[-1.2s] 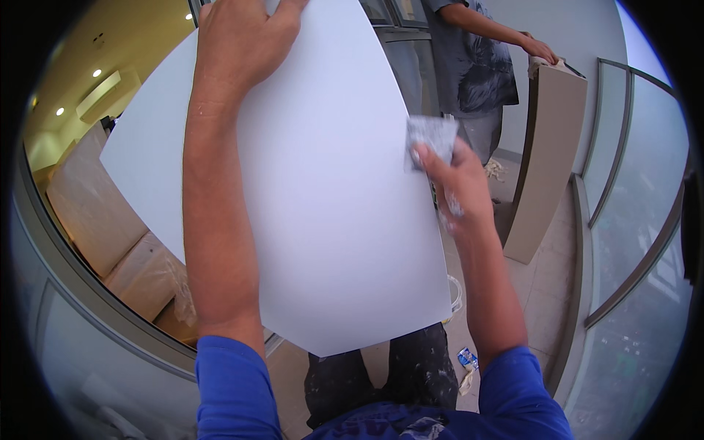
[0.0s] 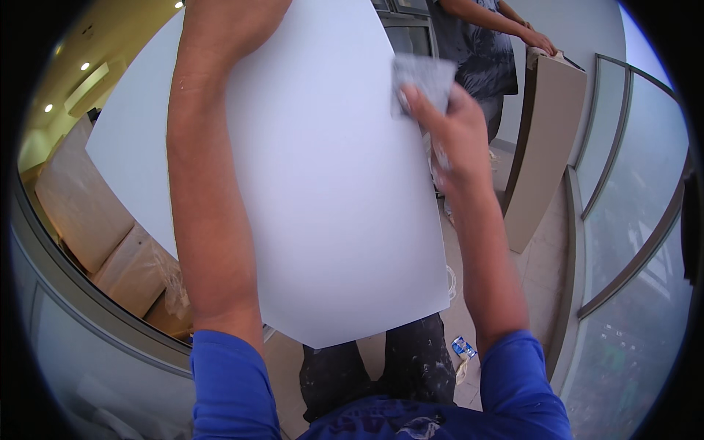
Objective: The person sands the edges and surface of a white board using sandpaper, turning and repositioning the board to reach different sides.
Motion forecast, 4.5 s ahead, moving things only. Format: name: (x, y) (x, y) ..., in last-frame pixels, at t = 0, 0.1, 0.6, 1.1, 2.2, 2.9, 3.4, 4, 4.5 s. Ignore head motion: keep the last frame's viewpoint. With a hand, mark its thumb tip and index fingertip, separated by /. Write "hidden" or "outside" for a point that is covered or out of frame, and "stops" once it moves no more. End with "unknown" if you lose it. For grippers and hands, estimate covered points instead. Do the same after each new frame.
gray sandpaper piece: (422, 87) (406, 37) (417, 46) (421, 67) (432, 101) (446, 202) (409, 46) (446, 170) (446, 121)
large white board: (280, 159) (281, 160) (282, 156) (281, 154) (276, 155) (278, 153) (287, 150) (294, 157) (317, 158)
right hand: (400, 91)/(402, 87) (385, 51)/(389, 49) (393, 59)/(397, 54) (401, 74)/(401, 71) (415, 92)/(414, 88) (427, 196)/(428, 184) (391, 49)/(391, 50) (429, 173)/(428, 162) (424, 120)/(423, 112)

